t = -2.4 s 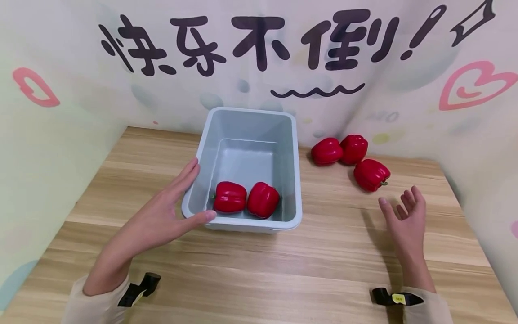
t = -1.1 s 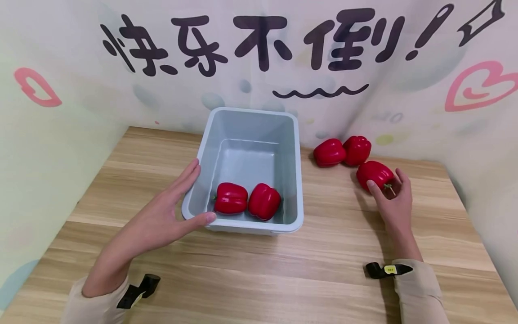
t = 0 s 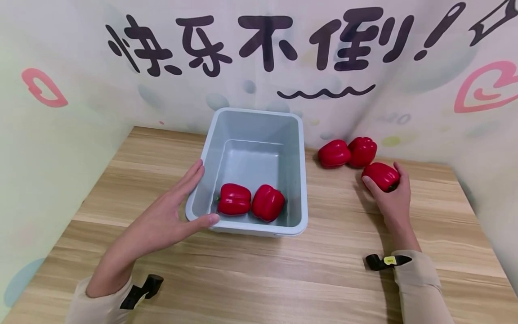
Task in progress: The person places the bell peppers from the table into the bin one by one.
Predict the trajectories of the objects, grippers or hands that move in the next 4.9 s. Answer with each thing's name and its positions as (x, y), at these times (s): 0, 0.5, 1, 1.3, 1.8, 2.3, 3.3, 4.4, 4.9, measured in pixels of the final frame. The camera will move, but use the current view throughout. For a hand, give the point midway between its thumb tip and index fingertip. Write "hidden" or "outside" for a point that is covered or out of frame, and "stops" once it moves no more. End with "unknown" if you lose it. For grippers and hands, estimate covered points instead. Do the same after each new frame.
red bell pepper: (381, 176) (381, 175) (381, 176) (383, 175) (385, 176) (377, 179) (367, 187) (357, 189) (359, 191)
right hand: (381, 169) (380, 167) (378, 167) (380, 167) (382, 167) (372, 170) (360, 178) (350, 181) (351, 182)

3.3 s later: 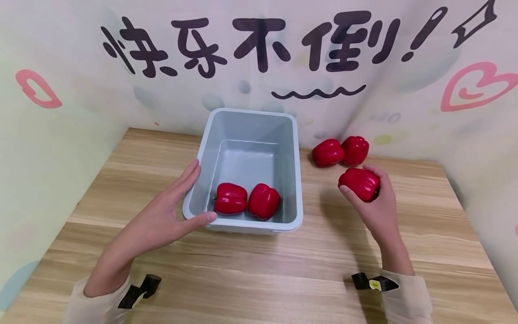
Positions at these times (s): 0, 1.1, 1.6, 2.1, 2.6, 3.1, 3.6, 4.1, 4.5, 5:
red bell pepper: (359, 184) (350, 186) (351, 187) (342, 191) (328, 193) (317, 197) (308, 200) (302, 202) (298, 202) (297, 204)
right hand: (353, 176) (343, 178) (343, 178) (333, 183) (318, 187) (307, 193) (297, 197) (292, 199) (288, 200) (286, 200)

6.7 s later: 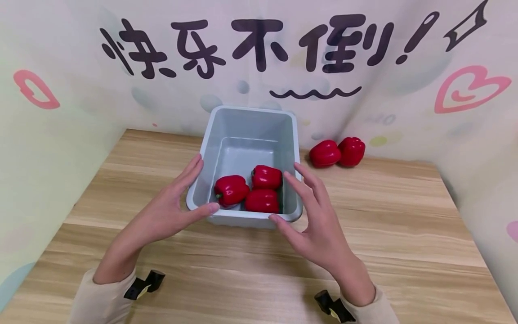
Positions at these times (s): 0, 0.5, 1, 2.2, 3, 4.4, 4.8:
right hand: (276, 194) (281, 194) (295, 187) (327, 180) (331, 176) (330, 162) (331, 160)

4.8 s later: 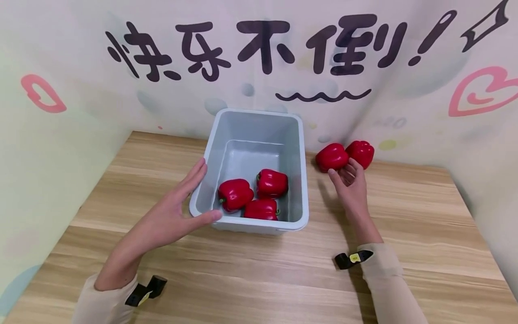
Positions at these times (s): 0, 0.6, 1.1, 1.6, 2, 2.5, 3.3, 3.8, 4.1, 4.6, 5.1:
red bell pepper: (332, 157) (331, 157) (331, 157) (331, 156) (332, 155) (332, 158) (335, 160) (337, 162) (338, 164) (344, 170) (343, 176)
right hand: (339, 164) (337, 158) (334, 153) (330, 151) (328, 151) (330, 153) (334, 155) (336, 155) (337, 157) (344, 161) (343, 167)

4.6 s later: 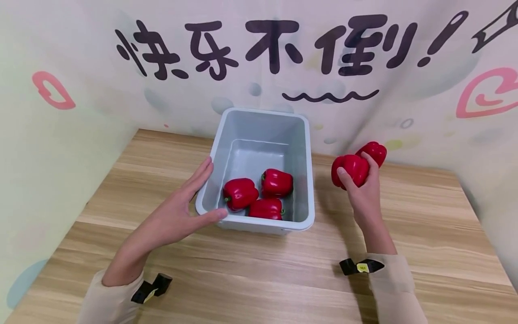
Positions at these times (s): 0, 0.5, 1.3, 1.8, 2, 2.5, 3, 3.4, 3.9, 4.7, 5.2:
red bell pepper: (350, 171) (349, 177) (353, 189) (356, 193) (356, 194) (352, 198) (349, 201) (343, 204) (336, 207) (326, 209) (321, 209)
right hand: (350, 162) (349, 167) (350, 179) (351, 183) (351, 182) (348, 186) (344, 189) (338, 192) (330, 197) (317, 203) (312, 204)

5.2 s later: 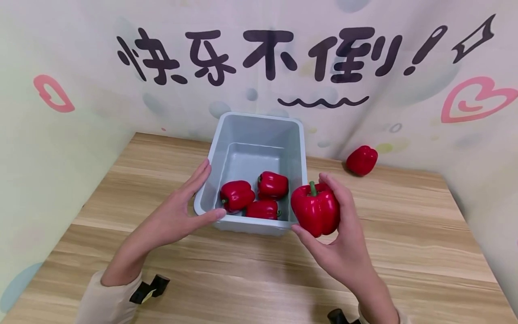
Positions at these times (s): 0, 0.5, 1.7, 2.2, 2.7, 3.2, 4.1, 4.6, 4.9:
red bell pepper: (316, 209) (312, 209) (306, 209) (304, 209) (304, 208) (260, 185) stops
right hand: (307, 204) (303, 204) (298, 205) (297, 204) (293, 205) (290, 202) (290, 200) (301, 194) (307, 191)

